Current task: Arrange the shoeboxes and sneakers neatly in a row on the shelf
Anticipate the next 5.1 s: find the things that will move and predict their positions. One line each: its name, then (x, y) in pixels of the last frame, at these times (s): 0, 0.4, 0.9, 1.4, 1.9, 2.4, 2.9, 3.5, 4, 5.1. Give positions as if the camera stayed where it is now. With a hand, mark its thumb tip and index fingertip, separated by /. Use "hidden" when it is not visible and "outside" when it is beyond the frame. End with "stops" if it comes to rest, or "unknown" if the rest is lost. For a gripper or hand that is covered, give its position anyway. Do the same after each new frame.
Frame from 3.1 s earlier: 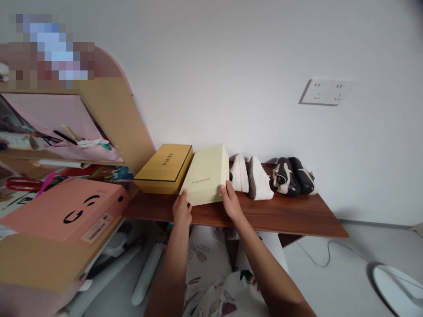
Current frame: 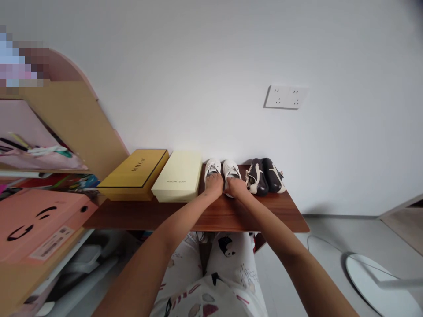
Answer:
left hand: (226, 181)/(223, 179) (218, 185)/(218, 181) (252, 188)/(248, 176) (266, 192)/(259, 185) (265, 194)/(264, 187) (265, 195)/(265, 189) (269, 192)/(269, 184) (163, 210)/(166, 220) (119, 180)/(116, 180) (128, 194)/(130, 198)
right hand: (225, 193)/(228, 184) (224, 193)/(226, 184) (268, 180)/(272, 177) (272, 184)/(276, 182) (273, 192)/(275, 185) (270, 193)/(269, 186) (271, 187)/(270, 180) (181, 230)/(185, 225) (180, 183)/(187, 183) (170, 205)/(166, 204)

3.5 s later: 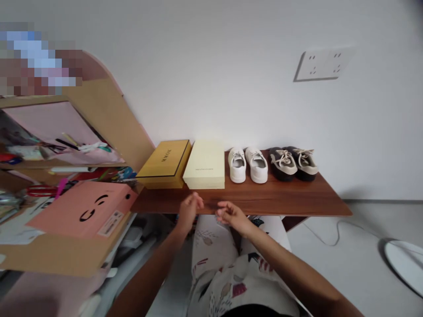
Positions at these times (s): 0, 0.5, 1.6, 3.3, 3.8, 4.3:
black and beige sneaker: (303, 163) (303, 163) (303, 163) (303, 163) (311, 156) (307, 158)
left hand: (197, 195)/(200, 203) (153, 169)/(150, 170) (162, 182)/(164, 185) (263, 188)/(257, 177) (298, 165)/(294, 165) unknown
right hand: (217, 212)/(218, 208) (209, 169)/(214, 169) (200, 191)/(196, 190) (304, 177)/(307, 175) (326, 167)/(323, 169) (323, 168)/(326, 167)

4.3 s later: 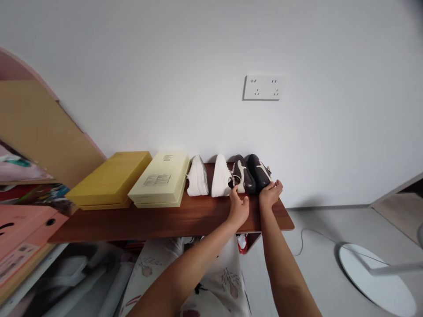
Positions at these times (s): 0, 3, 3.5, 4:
yellow shoebox: (112, 180) (80, 181) (79, 184) (87, 182)
black and beige sneaker: (260, 173) (224, 178) stops

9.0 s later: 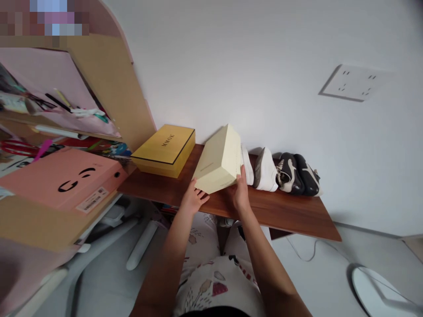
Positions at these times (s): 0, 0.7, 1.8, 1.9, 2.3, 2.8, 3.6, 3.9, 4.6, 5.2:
cream shoebox: (219, 160) (207, 160) stops
left hand: (196, 179)/(201, 180) (187, 170)/(187, 172) (194, 178)/(188, 176) (203, 188)/(197, 184) (247, 182)/(235, 172) (255, 179)/(246, 173) (247, 182)/(248, 173) (246, 182)/(247, 173) (296, 191)/(286, 179) (298, 196)/(294, 187)
right hand: (239, 176)/(243, 166) (225, 183)/(224, 176) (233, 189)/(232, 184) (250, 193)/(249, 190) (265, 184)/(273, 181) (266, 182)/(270, 178) (256, 185)/(257, 176) (255, 185)/(257, 176) (310, 188)/(311, 188) (307, 193)/(311, 187)

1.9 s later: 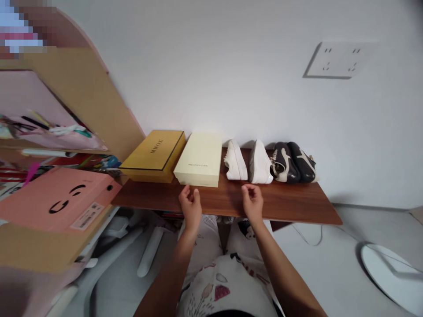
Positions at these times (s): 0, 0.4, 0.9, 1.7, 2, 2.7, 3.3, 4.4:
left hand: (196, 190)/(190, 186) (241, 178)/(228, 168) (248, 174)/(239, 168) (242, 177)/(242, 168) (240, 177)/(241, 168) (292, 180)/(282, 169) (295, 184)/(290, 176) (289, 182)/(289, 177)
right hand: (244, 189)/(244, 186) (260, 177)/(269, 173) (260, 175)/(264, 170) (251, 179)/(252, 170) (251, 180)/(251, 170) (306, 175)/(308, 175) (304, 181)/(308, 173) (297, 181)/(299, 173)

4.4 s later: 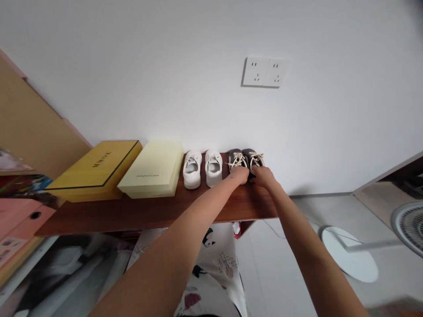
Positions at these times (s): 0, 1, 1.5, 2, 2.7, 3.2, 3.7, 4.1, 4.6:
yellow shoebox: (97, 169) (97, 169) (97, 171) (71, 165) (100, 172) (97, 172) stops
left hand: (244, 184)/(245, 179) (169, 249)/(165, 258) (66, 187)/(67, 193) (80, 183)/(61, 185) (111, 204)/(109, 206) (98, 200)/(98, 201) (185, 194)/(184, 182) (196, 170)/(195, 171) (194, 190)/(188, 181)
right hand: (252, 182)/(253, 174) (210, 237)/(209, 234) (151, 184)/(156, 189) (125, 183)/(135, 181) (140, 203)/(138, 202) (141, 202)/(139, 201) (201, 185)/(213, 176) (220, 172)/(222, 171) (234, 190)/(236, 188)

